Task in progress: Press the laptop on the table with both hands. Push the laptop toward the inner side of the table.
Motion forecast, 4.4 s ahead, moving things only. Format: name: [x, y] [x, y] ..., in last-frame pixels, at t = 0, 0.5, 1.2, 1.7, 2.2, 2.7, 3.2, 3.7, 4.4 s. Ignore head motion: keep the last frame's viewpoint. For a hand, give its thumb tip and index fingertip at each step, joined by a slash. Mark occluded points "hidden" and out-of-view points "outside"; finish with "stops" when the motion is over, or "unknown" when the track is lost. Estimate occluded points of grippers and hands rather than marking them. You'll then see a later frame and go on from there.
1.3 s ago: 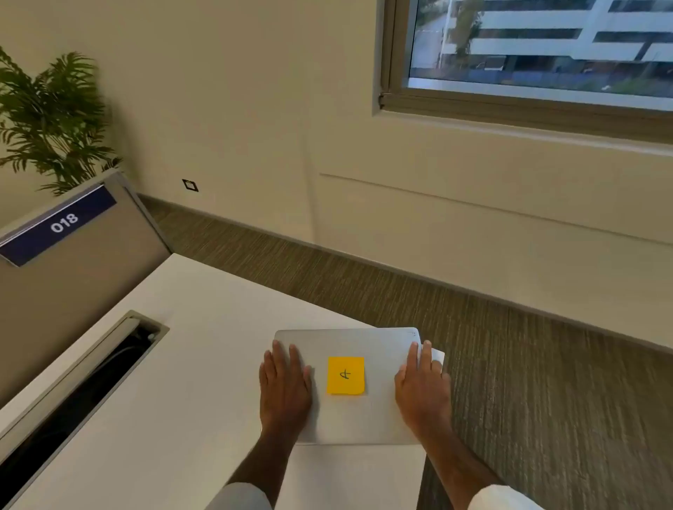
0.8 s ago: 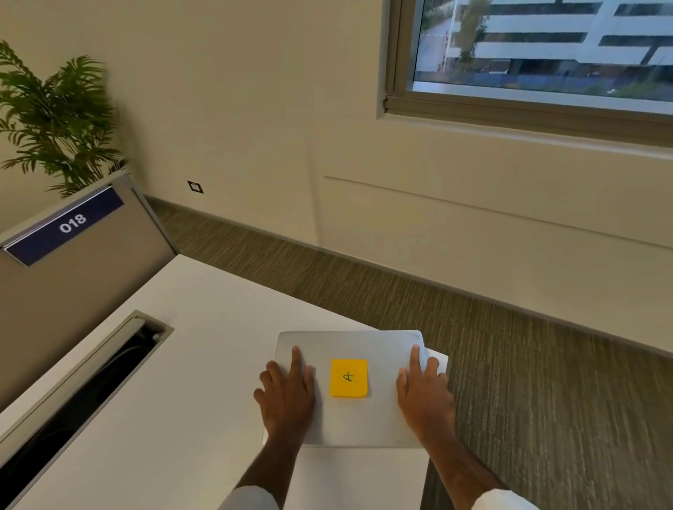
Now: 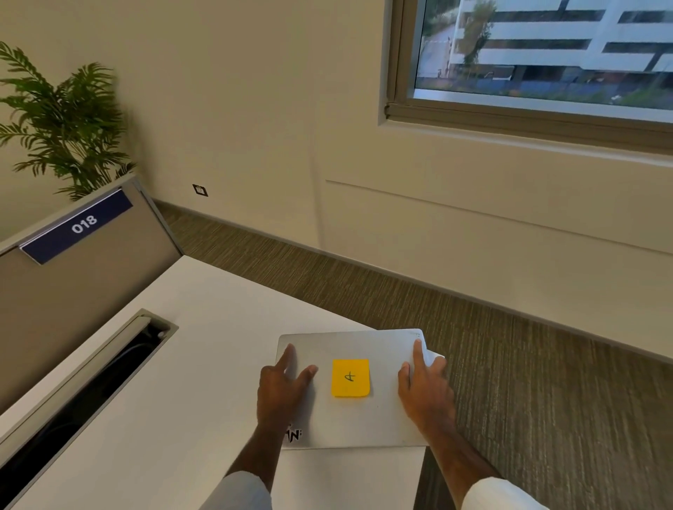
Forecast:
silver laptop with yellow sticky note: [352, 388] [350, 395] [312, 407] [246, 438] outside outside outside outside outside
left hand: [314, 363]/[287, 344] [307, 372]/[286, 351] [264, 391]/[239, 369] [189, 431]/[157, 411] outside outside outside outside outside
right hand: [407, 364]/[423, 342] [402, 369]/[419, 347] [364, 373]/[380, 347] [298, 393]/[317, 360] [189, 447]/[212, 402] outside/[108, 483] outside outside outside

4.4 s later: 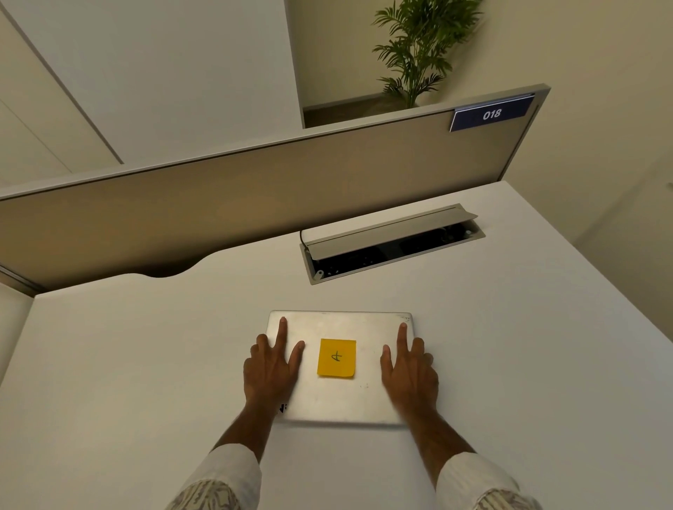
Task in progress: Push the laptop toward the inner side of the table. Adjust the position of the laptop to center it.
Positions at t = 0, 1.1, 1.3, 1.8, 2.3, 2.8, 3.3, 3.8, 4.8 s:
silver laptop with yellow sticky note: [340, 366] [339, 369] [339, 368] [339, 367] [341, 365] [339, 360] [309, 372] [300, 384] [295, 386]
left hand: [298, 344]/[277, 318] [306, 353]/[281, 321] [309, 357]/[284, 324] [301, 346]/[278, 325] [303, 343]/[276, 321] [297, 343]/[268, 320] [263, 363]/[228, 343] [253, 379]/[218, 358] [255, 384]/[220, 355]
right hand: [386, 351]/[407, 330] [381, 355]/[407, 323] [377, 357]/[405, 331] [373, 351]/[407, 328] [381, 344]/[414, 324] [377, 337]/[407, 313] [346, 342]/[371, 310] [335, 353]/[360, 321] [332, 357]/[356, 327]

